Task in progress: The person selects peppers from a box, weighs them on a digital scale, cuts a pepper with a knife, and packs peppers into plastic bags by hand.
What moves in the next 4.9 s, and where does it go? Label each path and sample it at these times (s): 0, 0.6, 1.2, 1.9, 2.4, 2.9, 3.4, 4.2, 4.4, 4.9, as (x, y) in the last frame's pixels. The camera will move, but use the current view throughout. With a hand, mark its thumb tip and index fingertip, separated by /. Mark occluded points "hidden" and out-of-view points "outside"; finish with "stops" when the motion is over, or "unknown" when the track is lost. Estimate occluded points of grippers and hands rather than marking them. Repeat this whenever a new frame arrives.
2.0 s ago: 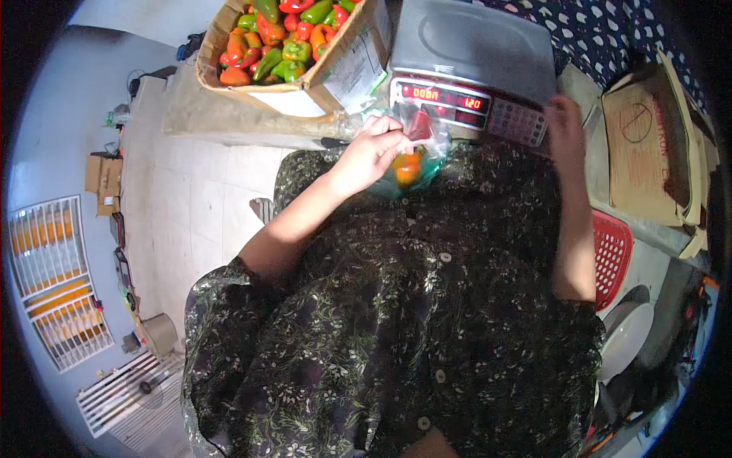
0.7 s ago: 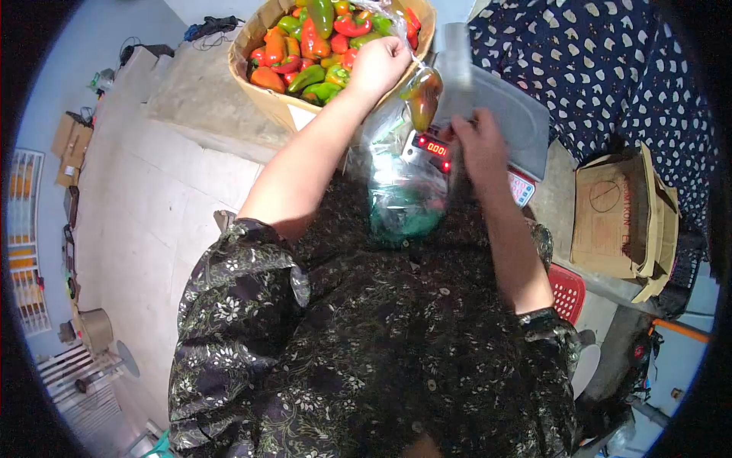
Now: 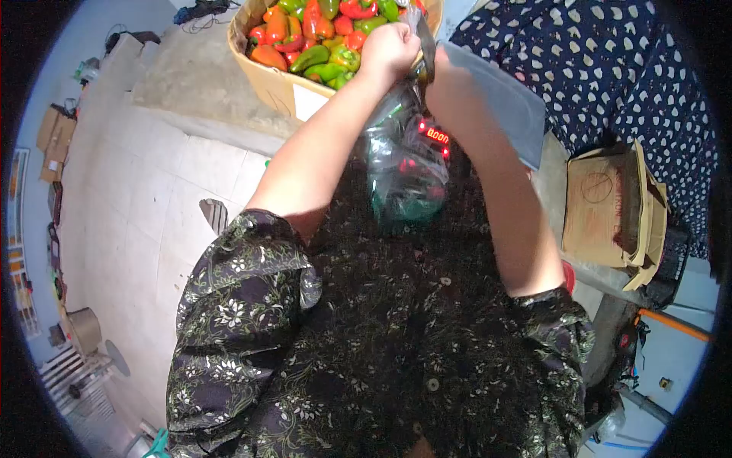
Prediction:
small tied bag of peppers: (416, 87) (423, 107) (394, 140) (436, 152) (575, 266) (529, 286) (540, 273) stops
black-handled knife: (426, 57) (480, 68) (503, 125) (488, 134) (488, 134) (488, 134) (488, 134) (488, 134) (498, 134) (560, 184)
twisted clear plastic scrap: hidden (379, 6) (357, 25) stops
left hand: (415, 39)/(407, 44) (408, 23)/(397, 26) (376, 159)/(377, 158) (433, 154)/(417, 135) (427, 164)/(415, 146) (402, 165)/(392, 158) (419, 145)/(412, 133) (426, 222)/(440, 195) (431, 229)/(440, 201) (430, 215)/(424, 214)
right hand: (434, 77)/(442, 53) (489, 90)/(488, 65) (504, 139)/(516, 121) (511, 174)/(525, 147) (580, 272)/(575, 261) (526, 297)/(520, 294) (533, 275)/(531, 273) (457, 176)/(476, 149) (504, 168)/(524, 155) (557, 204)/(567, 198)

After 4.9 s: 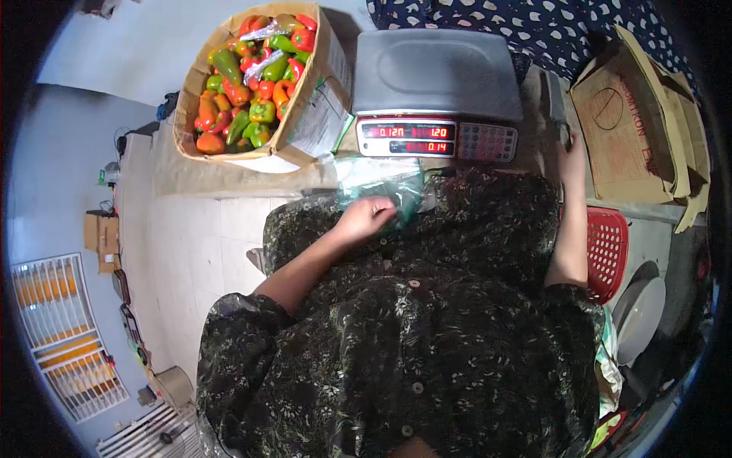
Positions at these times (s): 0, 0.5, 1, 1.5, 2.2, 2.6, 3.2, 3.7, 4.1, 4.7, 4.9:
black-handled knife: (558, 114) (544, 126) (543, 133) stops
clear plastic bag: hidden (375, 170) (379, 187) (400, 217) (466, 182) (351, 134) (388, 198) (392, 208) (400, 206) (382, 218) (384, 212)
twisted clear plastic scrap: (262, 65) (262, 65) (262, 65) (262, 65) (262, 65) (262, 65) (262, 65) (262, 65) (262, 65) (267, 51) (267, 31)
left hand: (394, 212)/(391, 212) (381, 188)/(379, 188) (379, 176)/(375, 176) (435, 182)/(416, 139) (420, 250)/(421, 232) (306, 119)/(314, 125) (371, 200)/(372, 194) (397, 204)/(397, 192) (391, 150)/(392, 141) (254, 57)/(256, 56) (255, 36)/(258, 33)
right hand: (559, 142)/(570, 129) (536, 146)/(548, 126) (387, 168)/(398, 175) (424, 134)/(406, 141) (514, 102)/(504, 102) (515, 97)/(509, 98) (414, 172)/(413, 165) (411, 168)/(414, 176) (403, 160)/(391, 157) (381, 198)/(375, 207) (378, 191)/(377, 195)

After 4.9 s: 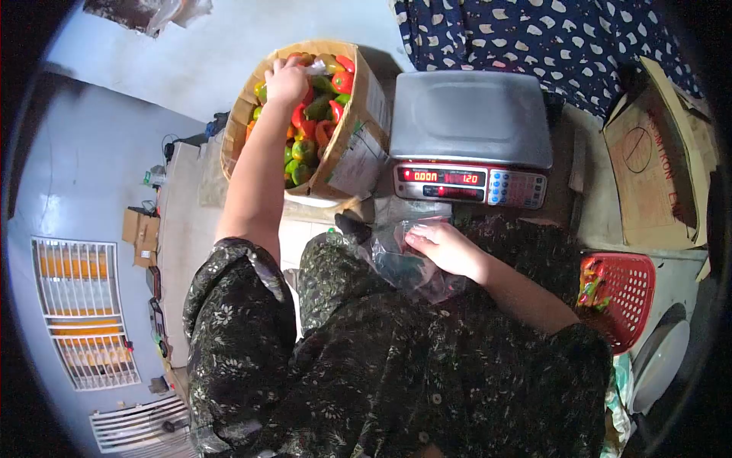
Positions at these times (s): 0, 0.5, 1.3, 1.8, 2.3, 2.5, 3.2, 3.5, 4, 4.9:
clear plastic bag: (412, 259) (422, 231) (421, 294) (366, 270) (342, 258) (345, 288) (368, 315) (369, 331) (390, 267) (371, 281)
twisted clear plastic scrap: (311, 69) (380, 102) hidden hidden hidden hidden hidden hidden hidden hidden
twisted clear plastic scrap: (313, 64) (385, 92) hidden hidden hidden hidden hidden hidden hidden hidden
left hand: (299, 75)/(301, 71) (371, 106)/(365, 81) (362, 305)/(362, 301) (316, 279)/(315, 279) (313, 266)/(307, 270) (335, 305)/(334, 299) (341, 309)/(337, 306) (361, 337)/(351, 334) (417, 327)/(420, 319) (409, 353)/(408, 348)
right hand: (408, 239)/(407, 242) (433, 197)/(419, 184) (659, 186)/(695, 161) (664, 227)/(679, 210) (477, 269)/(489, 246) (376, 334)/(384, 274) (383, 327)/(390, 324) (376, 301)/(369, 301) (397, 272)/(395, 259) (381, 270)/(379, 270)

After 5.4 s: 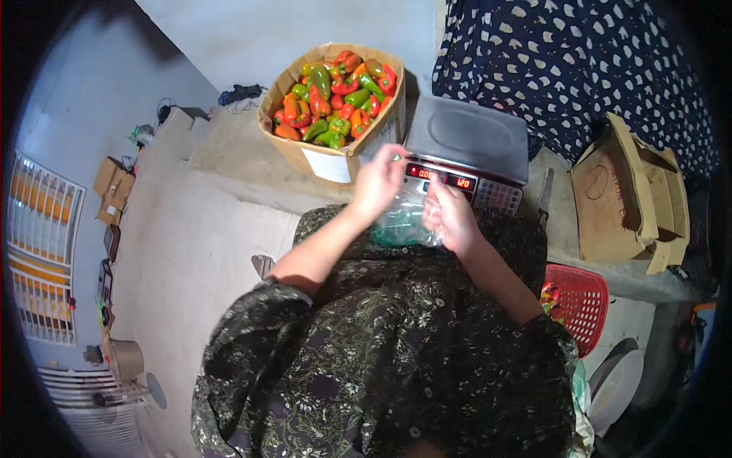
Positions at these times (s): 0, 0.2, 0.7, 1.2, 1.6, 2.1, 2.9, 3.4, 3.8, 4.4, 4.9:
clear plastic bag: (409, 213) (423, 202) (444, 202) (447, 183) (448, 207) (440, 165) (447, 180) (446, 181) (435, 194) (422, 189) (424, 192)
left hand: (401, 163)/(401, 155) (403, 179)/(401, 171) (436, 189)/(425, 197) (428, 177)/(419, 186) (433, 190)/(428, 198) (411, 145)/(411, 151) (434, 197)/(431, 202) (431, 191)/(431, 189) (426, 189)/(425, 182) (404, 170)/(412, 171) (410, 180)/(412, 184)
right hand: (437, 178)/(432, 196) (454, 165)/(441, 168) (465, 161)/(452, 165) (479, 171)/(482, 165) (564, 336)/(549, 314) (580, 352)/(563, 313) (437, 192)/(429, 190) (440, 186)/(435, 186) (443, 187)/(440, 184) (425, 201)/(425, 194) (444, 184)/(433, 178)

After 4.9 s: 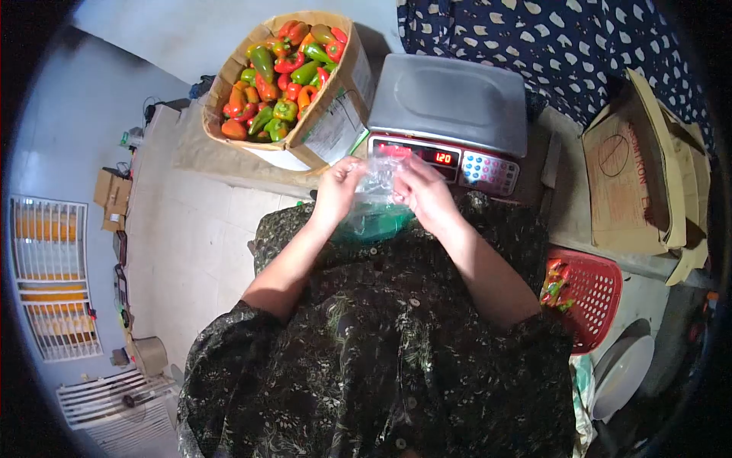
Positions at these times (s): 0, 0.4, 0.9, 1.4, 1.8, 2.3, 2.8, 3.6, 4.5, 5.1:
clear plastic bag: (380, 181) (390, 189) (373, 182) (391, 175) (392, 174) (370, 172) (387, 147) (429, 93) (433, 98) (436, 100)
orange-green pepper: (323, 34) (323, 34) (323, 34) (323, 34) (323, 34) (323, 34) (323, 34) (323, 34) (328, 20) (440, 91)
left hand: (364, 166)/(367, 172) (370, 177)/(378, 177) (354, 168)/(364, 160) (383, 180)/(377, 170) (360, 176)/(360, 161) (340, 181)/(340, 160) (414, 160)/(417, 124) (269, 51)/(248, 49) (328, 31)/(322, 14) (428, 96)/(427, 88)
right hand: (403, 171)/(389, 164) (404, 168)/(400, 163) (384, 185)/(383, 181) (407, 161)/(398, 159) (421, 164)/(423, 160) (406, 173)/(391, 159) (404, 182)/(382, 145) (450, 119)/(445, 90) (458, 110)/(457, 84) (418, 131)/(414, 92)

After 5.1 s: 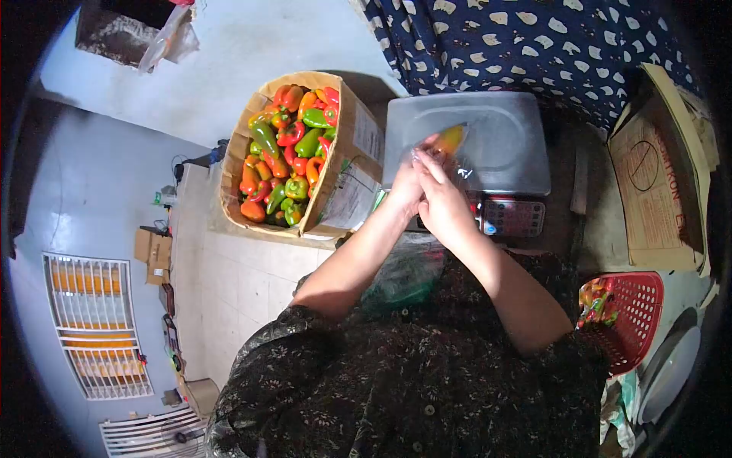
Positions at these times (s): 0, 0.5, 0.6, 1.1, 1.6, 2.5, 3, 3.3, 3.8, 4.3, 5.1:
clear plastic bag: (444, 158) (448, 156) (447, 158) (440, 160) (425, 160) (426, 160) (424, 162) (425, 164) (433, 155) (437, 154) (474, 162)
orange-green pepper: (448, 141) (457, 141) (456, 140) (468, 140) (466, 138) stops
light green pepper: hidden hidden hidden hidden hidden (250, 127) (250, 127) (250, 127) (259, 119) (380, 173) (500, 159)
left hand: (435, 153)/(434, 141) (442, 156)/(444, 148) (446, 155)/(445, 146) (457, 154)/(456, 141) (315, 103)/(319, 96) (263, 147)/(250, 141) (276, 186)/(266, 166) (288, 205)/(284, 198) (268, 115)/(249, 117) (377, 187)/(366, 154) (486, 174)/(485, 146)
right hand: (429, 200)/(417, 158) (425, 204)/(412, 165) (424, 204)/(411, 166) (433, 194)/(421, 162) (454, 175)/(438, 145) (458, 177)/(441, 156) (459, 179)/(442, 154) (461, 178)/(442, 153) (448, 186)/(432, 158) stops

